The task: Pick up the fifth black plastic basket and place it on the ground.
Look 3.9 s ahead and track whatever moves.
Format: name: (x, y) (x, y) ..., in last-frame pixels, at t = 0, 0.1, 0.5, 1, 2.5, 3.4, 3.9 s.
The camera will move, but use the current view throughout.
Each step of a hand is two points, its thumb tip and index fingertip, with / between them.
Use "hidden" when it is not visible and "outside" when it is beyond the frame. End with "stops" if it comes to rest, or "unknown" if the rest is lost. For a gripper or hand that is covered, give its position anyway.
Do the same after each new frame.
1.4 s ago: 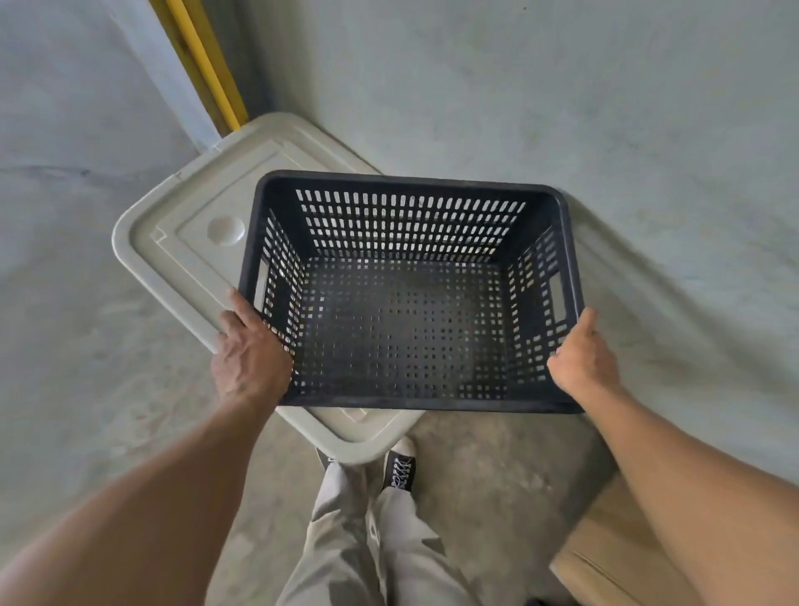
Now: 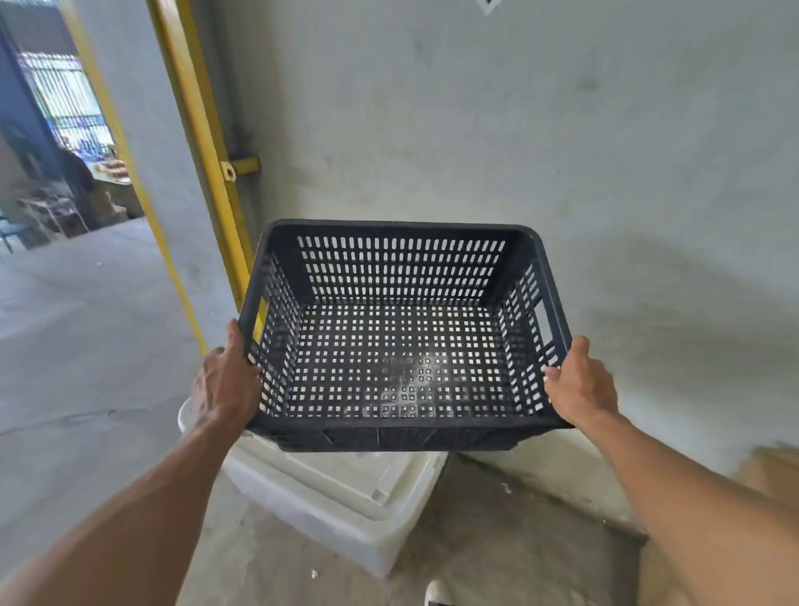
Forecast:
black plastic basket: (402, 337) (405, 332) (555, 230) hidden hidden hidden hidden
left hand: (247, 368)/(235, 320) (222, 366)/(207, 310) (218, 286)/(159, 177) unknown
right hand: (553, 370)/(573, 356) (581, 374)/(607, 362) outside unknown

